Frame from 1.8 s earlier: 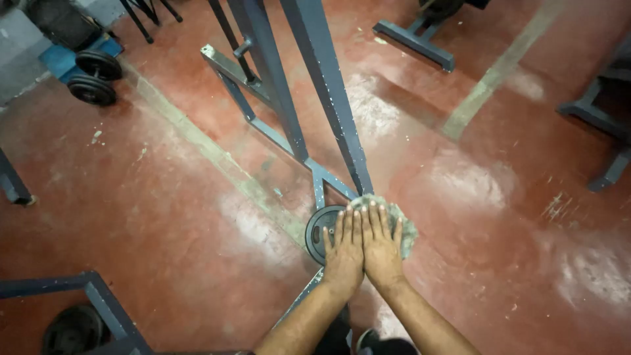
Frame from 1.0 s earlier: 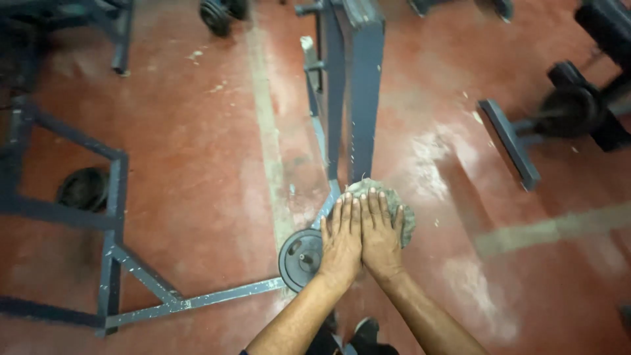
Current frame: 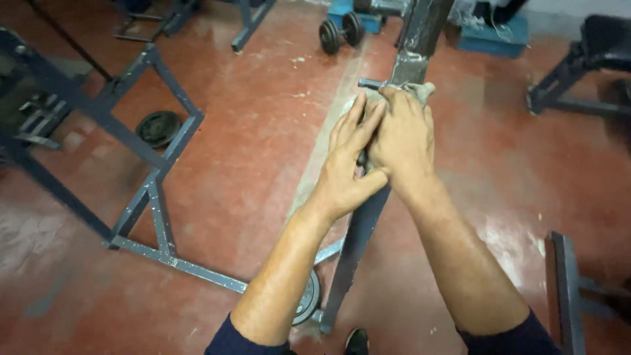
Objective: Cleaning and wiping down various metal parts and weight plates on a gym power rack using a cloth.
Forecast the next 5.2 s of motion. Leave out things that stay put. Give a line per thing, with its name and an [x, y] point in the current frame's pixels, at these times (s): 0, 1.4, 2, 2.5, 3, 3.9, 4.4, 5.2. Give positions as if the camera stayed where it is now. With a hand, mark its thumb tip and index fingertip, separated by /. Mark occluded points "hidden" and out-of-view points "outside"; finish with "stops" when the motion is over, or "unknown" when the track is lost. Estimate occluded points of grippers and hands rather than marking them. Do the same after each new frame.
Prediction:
gray cleaning cloth: [402, 101] [414, 109] [400, 97] [416, 92] [461, 99] [387, 167] [372, 182] [370, 155]
left hand: [383, 172]/[378, 103] [418, 147]/[393, 95] [421, 99]/[405, 64] [430, 102]/[412, 67] [470, 114]/[461, 74] [383, 171]/[377, 165] [364, 176]/[362, 166] [369, 155]/[372, 143]
right hand: [372, 113]/[371, 101] [384, 146]/[397, 103] [460, 88]/[445, 63] [477, 98]/[464, 69] [482, 97]/[453, 69] [393, 75]/[379, 68] [397, 58]/[383, 52] [423, 55]/[412, 29]

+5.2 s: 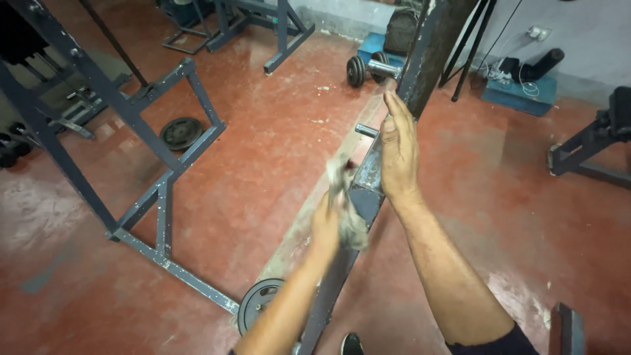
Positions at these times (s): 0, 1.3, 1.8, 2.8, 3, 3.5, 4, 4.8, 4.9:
gray cleaning cloth: [346, 202] [390, 169] [407, 136] [456, 24] [447, 41] outside outside outside outside
left hand: [344, 203]/[351, 190] [385, 190]/[375, 156] [410, 205]/[379, 158] [480, 149]/[426, 102] [480, 149]/[432, 100] [488, 137]/[432, 93] [482, 23]/outside [477, 30]/outside [478, 30]/outside
right hand: [390, 124]/[389, 97] [412, 172]/[421, 143] [422, 145]/[424, 124] [432, 60]/[485, 11] [421, 76]/[422, 48] outside outside outside outside

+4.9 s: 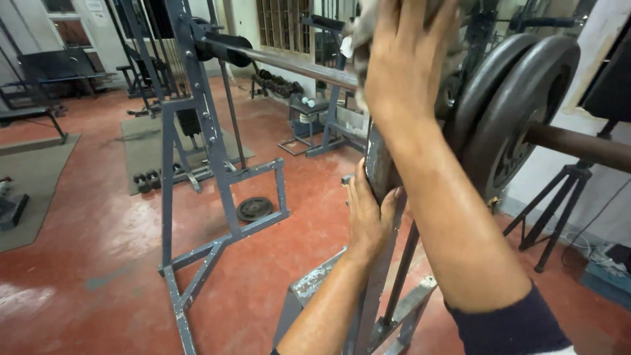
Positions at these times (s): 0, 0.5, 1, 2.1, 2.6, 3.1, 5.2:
gray cleaning cloth: [399, 41] [405, 83] [399, 104] [368, 131] [363, 125] [318, 142] [360, 180]
left hand: [395, 193]/[359, 160] [398, 197]/[362, 162] [393, 200]/[351, 168] [393, 202]/[372, 180] [390, 207]/[368, 177] [345, 201]/[340, 174] [359, 168]/[374, 172]
right hand: [389, 49]/outside [361, 112]/[367, 74] [349, 122]/[351, 93] [340, 137]/[346, 119] [345, 137]/[351, 120] [327, 134]/[333, 96] unknown

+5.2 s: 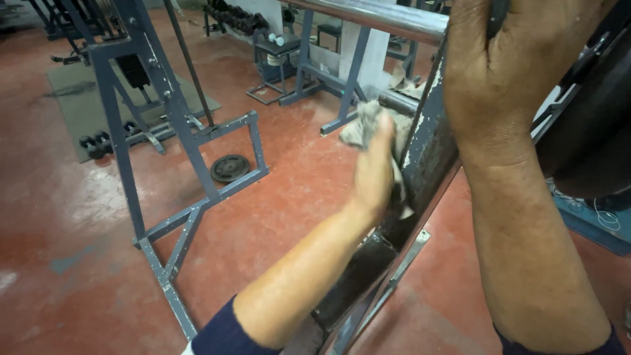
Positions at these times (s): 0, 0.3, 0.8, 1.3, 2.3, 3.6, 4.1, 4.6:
gray cleaning cloth: [380, 143] [360, 176] [372, 179] [358, 204] outside hidden hidden hidden
left hand: [382, 128]/[397, 130] [362, 201]/[368, 184] [384, 189]/[386, 178] [344, 185]/[370, 188] outside unknown

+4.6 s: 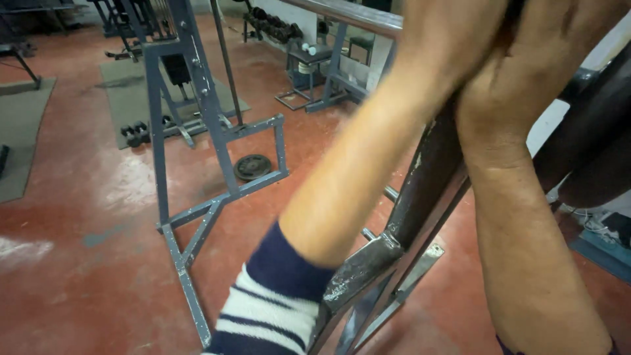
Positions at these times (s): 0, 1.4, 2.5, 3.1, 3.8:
right hand: [509, 27]/outside [518, 6]/outside outside outside outside

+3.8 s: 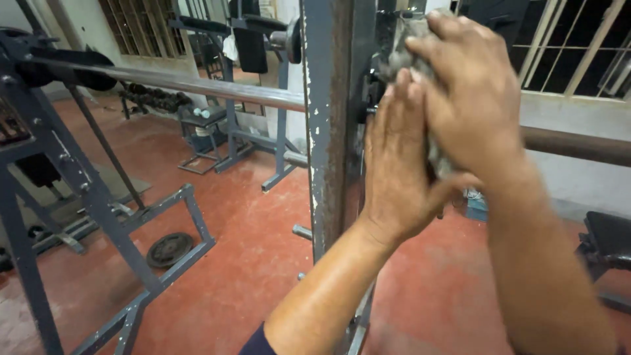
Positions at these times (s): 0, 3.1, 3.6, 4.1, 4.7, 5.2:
gray cleaning cloth: [419, 74] [501, 99] [485, 99] [476, 100] [600, 84] [619, 108]
black round weight plate: hidden [467, 135] [456, 139] [453, 140] [567, 159] [540, 145]
left hand: [474, 174]/[410, 96] [421, 206]/[454, 160] [430, 205]/[458, 165] [431, 201]/[466, 172] [505, 214]/[512, 174] [551, 243]/[478, 176]
right hand: [418, 70]/[421, 40] [479, 42]/[475, 45] unknown

